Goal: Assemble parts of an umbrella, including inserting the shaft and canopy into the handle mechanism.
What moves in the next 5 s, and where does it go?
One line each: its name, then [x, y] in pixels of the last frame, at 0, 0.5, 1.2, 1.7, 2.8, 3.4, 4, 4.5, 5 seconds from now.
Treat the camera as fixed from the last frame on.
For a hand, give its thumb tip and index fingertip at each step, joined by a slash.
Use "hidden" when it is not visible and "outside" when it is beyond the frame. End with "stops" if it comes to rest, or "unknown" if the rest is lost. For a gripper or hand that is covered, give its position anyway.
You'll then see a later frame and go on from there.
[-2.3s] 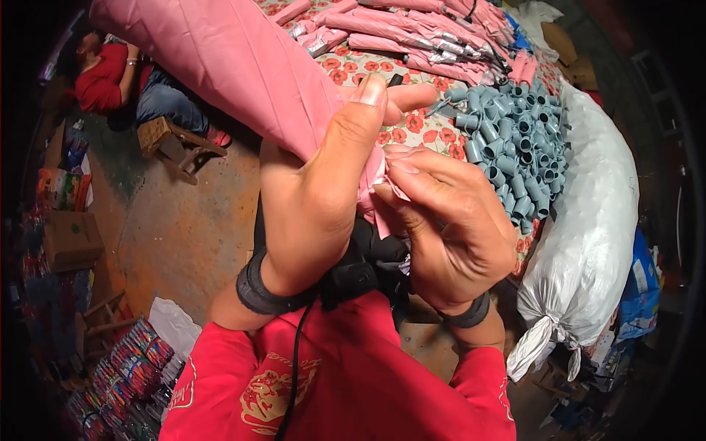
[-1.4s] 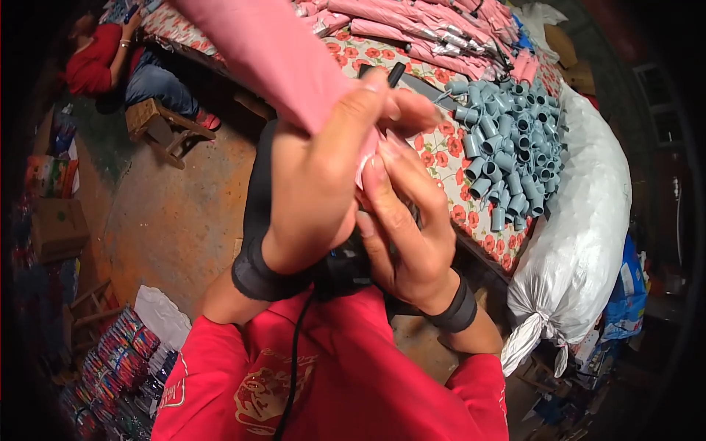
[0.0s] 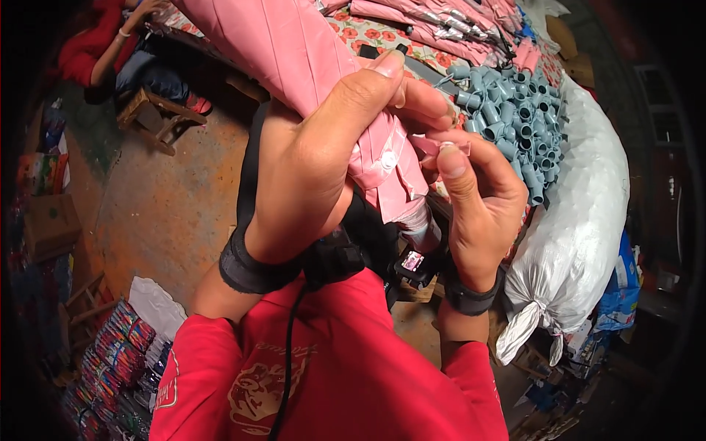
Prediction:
pink folded umbrella with grey handle: [309, 72] [322, 75] [378, 64] [416, 84] [353, 1] outside stops
left hand: [377, 67]/[426, 108] [379, 75]/[415, 104] [393, 86]/[411, 121] [397, 104]/[413, 136] [251, 110]/[263, 99] [275, 65]/[286, 69] [313, 24]/outside [294, 30]/[285, 6] [261, 3]/[253, 1]
right hand: [426, 163]/[427, 138] [387, 172]/[398, 145] [370, 189]/[385, 166] [357, 214]/[359, 196] [357, 43]/[360, 39] [407, 144]/[400, 138] unknown

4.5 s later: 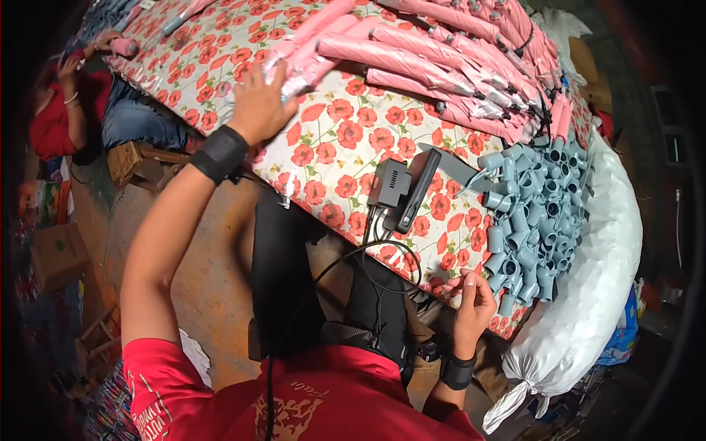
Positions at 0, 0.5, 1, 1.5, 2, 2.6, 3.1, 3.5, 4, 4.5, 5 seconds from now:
bunch of pink umbrellas with grey handles: [301, 53] [193, 18] stops
grey-blue plastic umbrella handle: hidden hidden [494, 167] [500, 152] [375, 331] [348, 346] [286, 326] [264, 301] [226, 294] [310, 371] [341, 395]
pink folded umbrella with metal shaft: [392, 62] [392, 62] [392, 62] [392, 62] [392, 62] [392, 62] [392, 62] [387, 65] [411, 88] [296, 343] outside
left hand: [292, 94]/[278, 59] [245, 61]/[236, 53] [314, 209]/[315, 185] [297, 245]/[304, 220] [386, 347]/[391, 296] [359, 370]/[347, 344] [314, 325]/[311, 293] [293, 303]/[291, 280] [275, 295]/[269, 275] [339, 355]/[339, 333] [373, 385]/[377, 366]
right hand: [469, 278]/[461, 271] [461, 277]/[453, 273] [487, 190]/[488, 188] [487, 154]/[500, 167] [392, 338]/[400, 303] [391, 348]/[385, 340] [436, 271]/[445, 247] [464, 110]/[464, 88] [478, 136]/[484, 148] [386, 383]/[389, 373] [432, 404]/[441, 380]

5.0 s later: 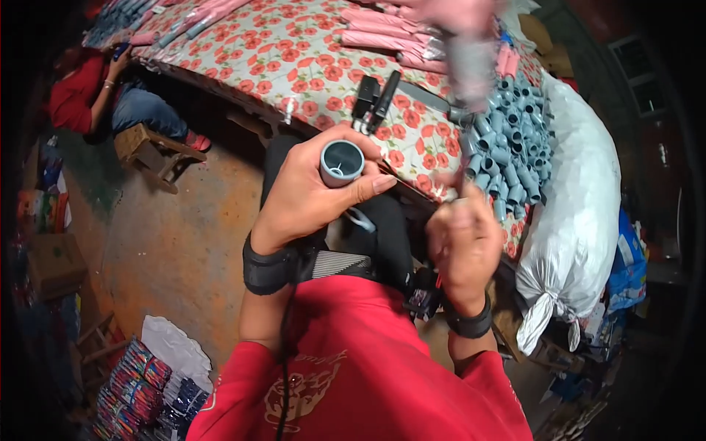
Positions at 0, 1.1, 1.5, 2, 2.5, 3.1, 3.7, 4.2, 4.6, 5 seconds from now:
grey-blue plastic umbrella handle: [342, 163] [367, 216] [360, 209] [356, 207] [363, 213] [364, 202] [365, 203] [381, 178] [402, 130] [395, 123]
pink folded umbrella with metal shaft: [469, 33] [604, 122] [618, 191] [620, 180] [611, 152] [579, 138] [566, 115] [538, 85] [523, 42] [449, 84]
left hand: [374, 175]/[373, 153] [372, 226]/[381, 208] [373, 219]/[375, 198] [374, 221]/[374, 198] [377, 224]/[385, 195] [369, 218]/[383, 186] [368, 223]/[377, 195] [371, 203]/[368, 166] [396, 182]/[414, 207] [409, 168]/[426, 195]
right hand: [443, 204]/[439, 167] [401, 199]/[427, 163] [391, 207]/[405, 187] [380, 210]/[388, 179] [382, 211]/[396, 186] [382, 202]/[397, 175] [375, 203]/[392, 168] [420, 150]/[435, 131] [447, 73]/[464, 55] [450, 71]/[471, 52]

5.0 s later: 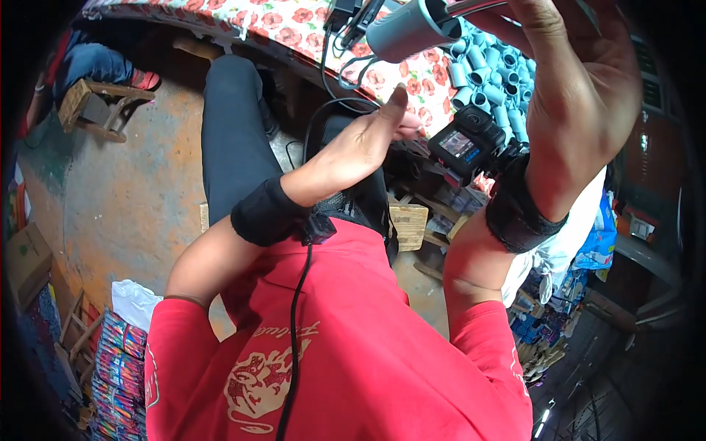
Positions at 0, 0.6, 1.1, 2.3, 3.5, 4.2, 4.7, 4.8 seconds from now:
grey-blue plastic umbrella handle: [411, 30] [404, 23] [405, 43] [379, 92] [356, 125] [442, 145] [418, 167] [413, 174]
pink folded umbrella with metal shaft: [485, 4] outside [595, 15] [500, 44] hidden outside hidden hidden
left hand: [408, 93]/[417, 127] [409, 81]/[449, 130] [319, 93]/[325, 39] [392, 146]/[395, 86] [357, 151]/[372, 111] [358, 66]/[353, 51] outside outside
right hand: outside outside outside [547, 40]/outside [396, 121]/[425, 82] [416, 131]/[423, 117] [385, 167]/[410, 140] [387, 185]/[387, 157]

